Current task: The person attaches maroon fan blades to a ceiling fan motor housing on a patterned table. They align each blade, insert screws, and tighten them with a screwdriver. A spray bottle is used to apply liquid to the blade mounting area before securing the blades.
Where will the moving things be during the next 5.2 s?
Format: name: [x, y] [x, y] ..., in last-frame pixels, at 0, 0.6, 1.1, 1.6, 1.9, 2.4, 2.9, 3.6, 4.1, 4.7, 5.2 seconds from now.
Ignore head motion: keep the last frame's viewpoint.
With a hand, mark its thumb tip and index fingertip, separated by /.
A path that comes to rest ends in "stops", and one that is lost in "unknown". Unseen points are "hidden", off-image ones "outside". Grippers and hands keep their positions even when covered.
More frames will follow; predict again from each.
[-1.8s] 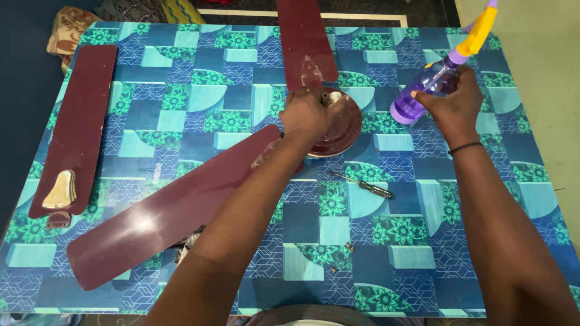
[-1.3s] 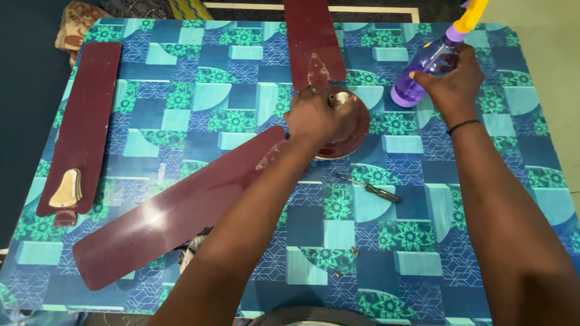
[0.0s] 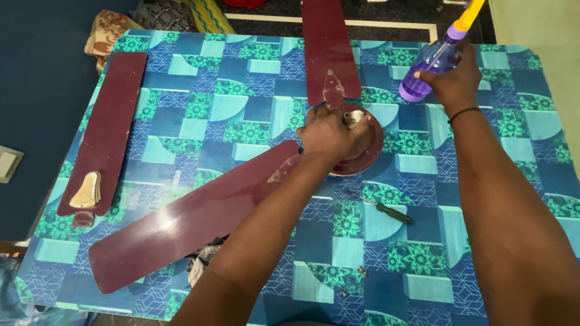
maroon fan blade with gold ornament: [107, 131] [107, 131] [107, 131] [107, 131] [107, 131] [112, 125] [116, 127] [134, 101] [339, 65] [566, 181] [558, 182]
maroon fan motor housing with two blades: [349, 140] [347, 137] [345, 137] [351, 135] [351, 135] [351, 135] [351, 135] [351, 135] [351, 135] [351, 135] [358, 128]
left hand: [367, 121]/[347, 111] [368, 120]/[344, 113] [354, 123]/[342, 110] [238, 111]/[226, 103] [148, 132]/[136, 124] [95, 154]/[88, 145] [99, 149]/[86, 149] [106, 133]/[97, 129] [219, 118]/[232, 106] [417, 113]/[424, 103] [371, 133]/[375, 93]
right hand: [418, 75]/[456, 43] [393, 153]/[401, 139] [349, 146]/[352, 135] [251, 135]/[252, 131] [191, 150]/[191, 146] [146, 160]/[149, 151] [141, 165]/[144, 156] [159, 149]/[163, 142] [307, 163]/[322, 134] [489, 193]/[508, 177] [478, 175]/[490, 163]

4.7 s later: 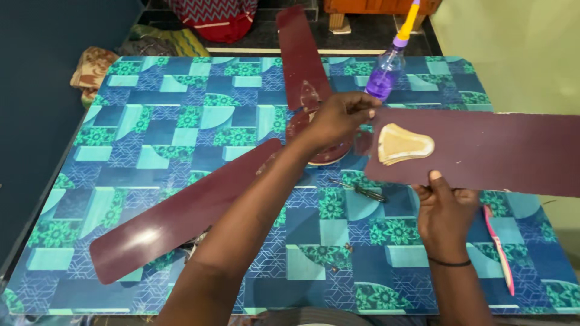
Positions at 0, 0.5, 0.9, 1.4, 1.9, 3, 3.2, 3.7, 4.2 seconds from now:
maroon fan blade with gold ornament: [485, 151] [490, 161] [478, 163] [469, 168] [470, 170] [485, 138] [489, 125] [496, 137] [484, 119]
left hand: [373, 113]/[378, 105] [340, 137]/[340, 103] [337, 141]/[340, 102] [343, 142]/[341, 104] [352, 132]/[344, 103] [348, 141]/[339, 102] [346, 133]/[341, 99] [383, 134]/[397, 123] [376, 136]/[399, 122]
right hand: [435, 171]/[448, 157] [431, 164]/[440, 154] [415, 163]/[423, 155] [410, 164]/[417, 157] [411, 165]/[418, 158] [441, 150]/[451, 140] [451, 148]/[456, 136] [446, 130]/[452, 117] [448, 127]/[453, 111]

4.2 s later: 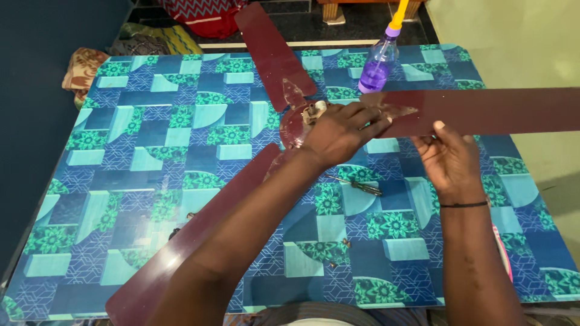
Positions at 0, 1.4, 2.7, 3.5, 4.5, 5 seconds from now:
maroon fan blade with gold ornament: [471, 112] [463, 131] [449, 141] [448, 143] [451, 142] [446, 143]
maroon fan motor housing with two blades: [310, 127] [320, 133] [320, 126] stops
left hand: [364, 132]/[386, 117] [345, 122]/[349, 108] [348, 118]/[345, 107] [348, 118]/[345, 109] [345, 112]/[344, 107] [347, 121]/[345, 109]
right hand: [437, 121]/[441, 104] [407, 144]/[408, 134] [404, 149]/[398, 150] [398, 153]/[396, 151] [398, 153]/[398, 148] [395, 155]/[394, 155]

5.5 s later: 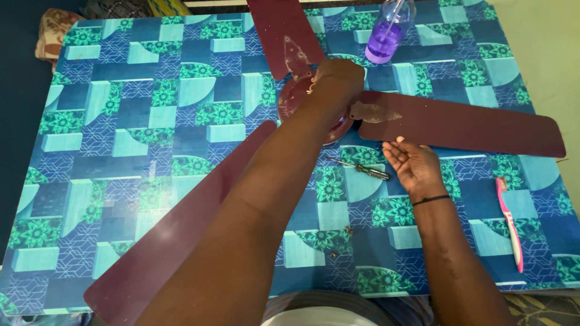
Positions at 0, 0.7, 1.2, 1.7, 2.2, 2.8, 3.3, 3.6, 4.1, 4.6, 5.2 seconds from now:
small metal screw: [349, 231] [349, 231] [349, 231] [352, 230] [351, 216] [347, 177] [354, 176] stops
small metal screw: [334, 254] [334, 254] [334, 254] [334, 254] [334, 254] [334, 254] [332, 253] [331, 253] [344, 183] [368, 116] [369, 128]
left hand: [346, 98]/[345, 89] [348, 92]/[348, 83] [347, 90]/[346, 81] [344, 92]/[345, 81] [345, 89]/[346, 80] [348, 89]/[350, 81] [352, 87]/[352, 81] [352, 98]/[348, 89] stops
right hand: [401, 138]/[400, 139] [391, 163]/[396, 161] [363, 224]/[359, 218] [356, 240]/[351, 227] [353, 222]/[350, 215] [348, 183]/[345, 177] [337, 260]/[333, 248] [335, 260]/[332, 256] [351, 193]/[354, 196] [375, 117]/[374, 112] [378, 132]/[374, 127]

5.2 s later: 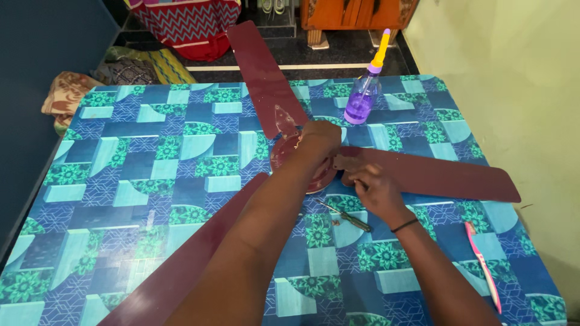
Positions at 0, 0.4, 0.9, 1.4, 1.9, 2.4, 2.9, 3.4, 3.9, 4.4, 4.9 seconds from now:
small metal screw: [349, 177] [350, 184] [349, 201] [349, 205] [344, 204] [336, 215] [333, 217] [364, 139] [362, 171] hidden hidden
right hand: [357, 181]/[353, 177] [355, 189]/[352, 184] [352, 207]/[350, 205] [349, 209]/[350, 205] [347, 207]/[343, 201] [341, 223]/[337, 218] [338, 226]/[336, 224] [363, 143]/[362, 137] [364, 172]/[363, 168] [353, 200]/[356, 199] [363, 197]/[362, 188]

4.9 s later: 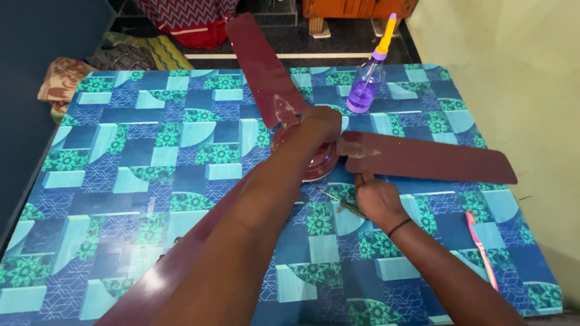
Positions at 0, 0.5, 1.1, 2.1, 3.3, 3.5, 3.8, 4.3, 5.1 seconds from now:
small metal screw: hidden hidden hidden [371, 164] [353, 133] [354, 131] [356, 129] [360, 132] [359, 136]
left hand: [331, 137]/[329, 130] [332, 139]/[330, 129] [330, 137]/[329, 131] [331, 138]/[329, 131] [343, 136]/[345, 128] [353, 133]/[353, 125] [352, 131]/[356, 124] [353, 132]/[354, 124] [356, 135]/[359, 130]
right hand: [362, 185]/[361, 176] [363, 189]/[361, 177] [360, 184]/[359, 180] [375, 165]/[370, 165] [357, 131]/[356, 133] [358, 130]/[356, 132] [360, 130]/[359, 134] [365, 129]/[367, 127] [363, 134]/[366, 135]

